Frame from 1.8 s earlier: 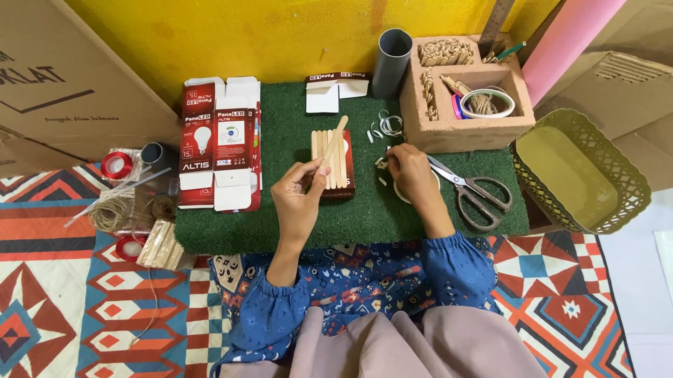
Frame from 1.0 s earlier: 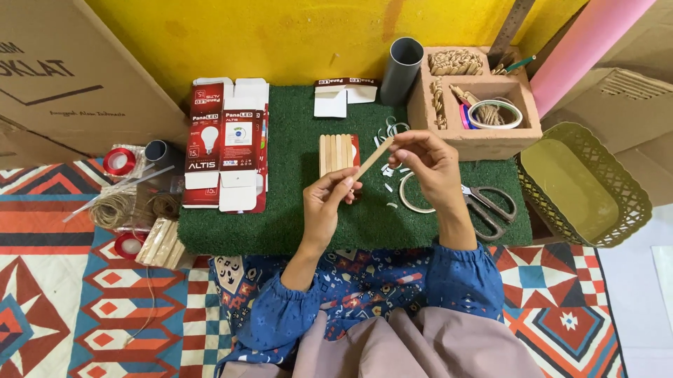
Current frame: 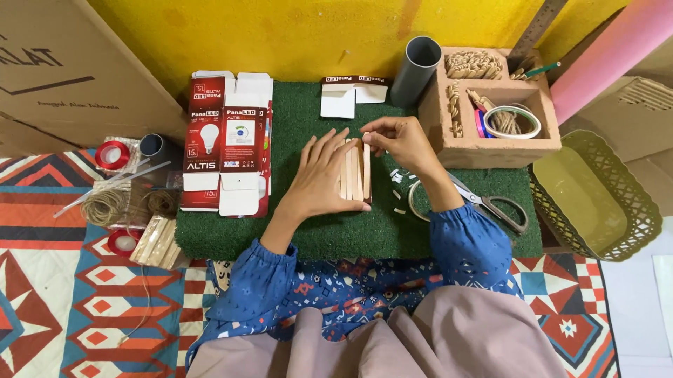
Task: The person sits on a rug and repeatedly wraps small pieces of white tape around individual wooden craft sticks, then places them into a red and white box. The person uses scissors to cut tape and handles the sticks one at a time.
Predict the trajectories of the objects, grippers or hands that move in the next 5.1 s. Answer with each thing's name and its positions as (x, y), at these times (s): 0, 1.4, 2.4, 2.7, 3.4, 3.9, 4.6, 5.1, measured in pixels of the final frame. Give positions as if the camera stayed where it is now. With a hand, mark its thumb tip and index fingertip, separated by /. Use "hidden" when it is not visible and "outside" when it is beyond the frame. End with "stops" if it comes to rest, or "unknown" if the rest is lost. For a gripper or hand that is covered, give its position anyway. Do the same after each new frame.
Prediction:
left hand: (366, 212)/(356, 140) (368, 204)/(364, 159) (366, 206)/(359, 162) (366, 207)/(358, 163) (364, 206)/(357, 161) (360, 184)/(350, 142) (355, 218)/(331, 137) (355, 215)/(331, 138)
right hand: (367, 140)/(365, 131) (365, 144)/(362, 132) (368, 158)/(365, 137) (365, 157)/(365, 137) (363, 161)/(365, 139) (366, 171)/(360, 137) (359, 214)/(359, 164) (358, 208)/(359, 165)

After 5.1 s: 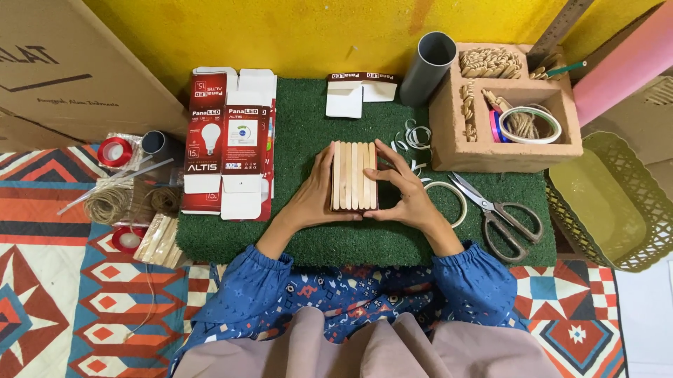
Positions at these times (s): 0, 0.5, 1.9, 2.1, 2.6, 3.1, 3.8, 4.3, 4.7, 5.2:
wooden craft stick: (372, 175) (373, 175) (371, 176) (372, 175) (372, 177) (372, 176) (373, 176) (381, 185) (392, 187) hidden
red and white box covered with craft sticks: (354, 177) (354, 178) (351, 178) (351, 177) (352, 177) (351, 176) (352, 177) (359, 188) (375, 181) (368, 175)
left hand: (359, 221)/(334, 140) (359, 223)/(339, 143) (356, 221)/(338, 142) (356, 220)/(340, 141) (357, 220)/(341, 140) (356, 218)/(340, 141) (357, 221)/(335, 141) (366, 226)/(340, 148) (374, 246)/(341, 154) (343, 196)/(341, 163)
right hand: (361, 214)/(363, 169) (362, 221)/(364, 168) (374, 178)/(353, 140) (373, 177)/(351, 140) (375, 175)/(349, 139) (375, 175)/(348, 138) (371, 173)/(353, 129) (385, 176)/(398, 131) (372, 197)/(414, 138) (349, 209)/(403, 154)

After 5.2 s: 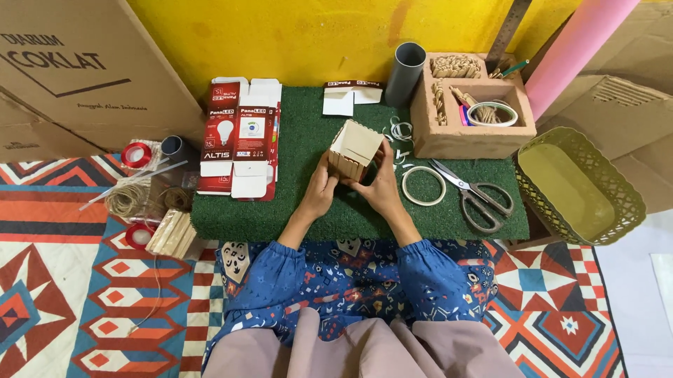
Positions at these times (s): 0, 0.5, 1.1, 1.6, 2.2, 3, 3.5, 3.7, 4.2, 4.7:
red and white box covered with craft sticks: (355, 151) (351, 149) (353, 148) (357, 142) (357, 142) (357, 142) (357, 142) (357, 142) (333, 142) (333, 141)
wooden craft stick: hidden hidden hidden hidden hidden hidden (474, 91) (441, 95) (374, 168) (361, 180)
left hand: (336, 175)/(334, 147) (344, 180)/(331, 143) (353, 177)/(325, 129) (320, 153)/(311, 138) (443, 87)/(442, 84) (433, 84)/(428, 82) (373, 162)/(340, 106) (370, 181)/(323, 125) (329, 169)/(315, 123) (328, 173)/(317, 125)
right hand: (341, 182)/(384, 134) (334, 190)/(377, 143) (340, 190)/(385, 151) (443, 176)/(463, 162) (455, 96)/(458, 87) (443, 87)/(450, 88) (484, 67)/(485, 66) (465, 88)/(467, 92) (395, 148)/(391, 139) (374, 156)/(369, 152)

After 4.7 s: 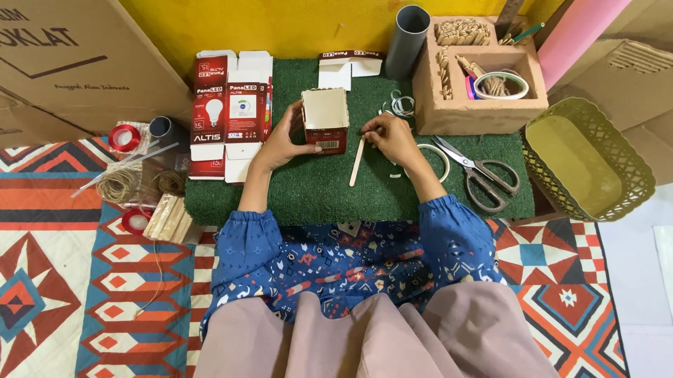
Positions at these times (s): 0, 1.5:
left hand: (321, 156)/(307, 103) (334, 127)/(309, 84)
right hand: (370, 136)/(364, 132) (314, 153)/(359, 107)

